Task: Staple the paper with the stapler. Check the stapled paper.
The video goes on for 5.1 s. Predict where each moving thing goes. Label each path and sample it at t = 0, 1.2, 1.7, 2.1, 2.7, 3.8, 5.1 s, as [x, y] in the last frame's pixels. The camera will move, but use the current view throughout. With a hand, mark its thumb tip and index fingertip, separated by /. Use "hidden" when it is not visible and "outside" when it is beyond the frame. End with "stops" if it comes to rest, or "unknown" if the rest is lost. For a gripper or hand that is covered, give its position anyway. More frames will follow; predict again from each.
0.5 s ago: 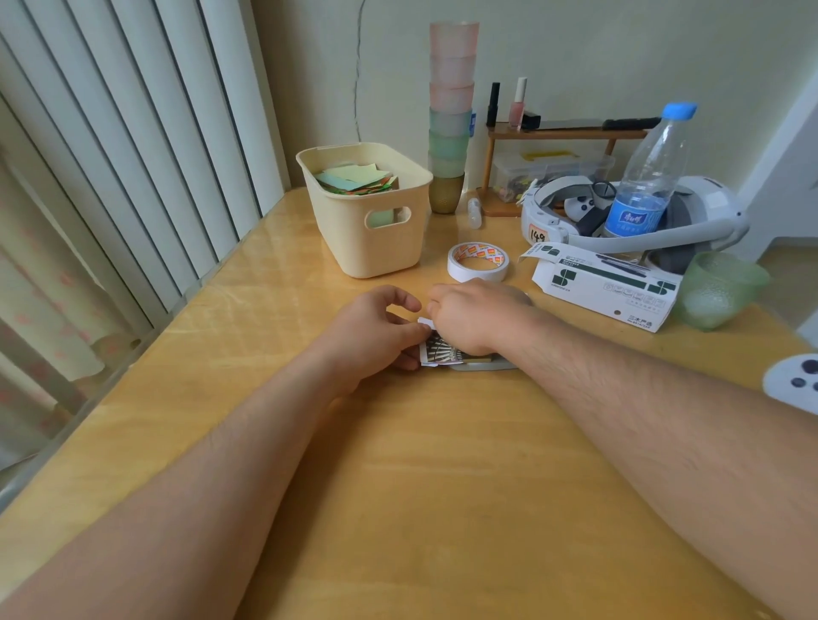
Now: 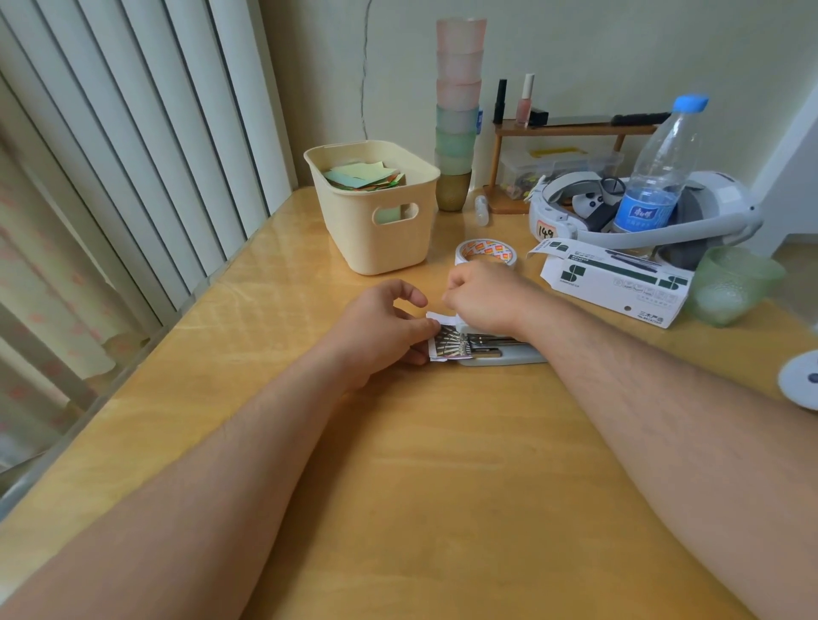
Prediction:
folded black-and-white patterned paper: [447, 339] [431, 279] [449, 288] [450, 288] [461, 293] [463, 289] [444, 279]
left hand: [435, 325]/[423, 310] [418, 270]/[397, 244] [452, 289]/[439, 281] [447, 284]/[444, 284] [456, 288]/[450, 288] [438, 278]/[444, 283] [434, 256]/[464, 280]
right hand: [448, 293]/[449, 306] [447, 300]/[459, 281] [447, 311]/[447, 297] [447, 311]/[445, 298] [469, 292]/[459, 313] [480, 295]/[466, 285] [463, 287]/[448, 267]

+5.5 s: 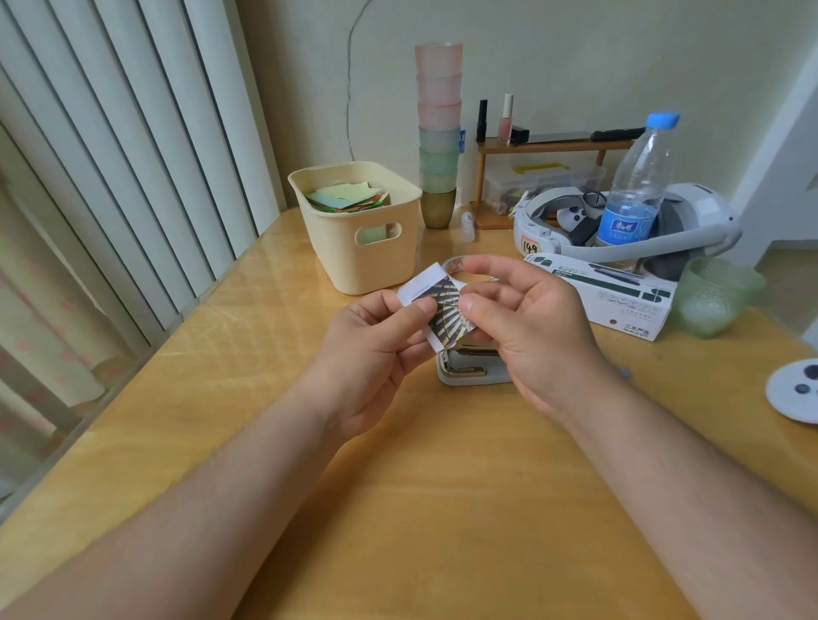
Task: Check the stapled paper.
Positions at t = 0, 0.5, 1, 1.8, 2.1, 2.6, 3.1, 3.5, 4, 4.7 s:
folded black-and-white patterned paper: [438, 308] [425, 297] [444, 311] [455, 319] [454, 314] [435, 298] [387, 317] [391, 324] [386, 315] [386, 315]
light gray stapler: [479, 360] [479, 360] [479, 360] [479, 360] [479, 360] [479, 360] [492, 352] [494, 352] [490, 350] [484, 342]
left hand: [430, 307]/[430, 306] [422, 316]/[409, 303] [435, 328]/[436, 323] [426, 308]/[427, 295] [422, 311]/[429, 314] [417, 302]/[423, 297] [380, 325]/[384, 321] [404, 344]/[404, 338] [473, 383]/[454, 336] [458, 363]/[437, 329]
right hand: [463, 302]/[463, 265] [460, 300]/[444, 303] [465, 305]/[456, 304] [474, 309]/[469, 296] [473, 296]/[471, 294] [459, 298]/[458, 293] [469, 344]/[467, 321] [469, 344]/[468, 323] [475, 365]/[466, 318] [477, 344]/[476, 314]

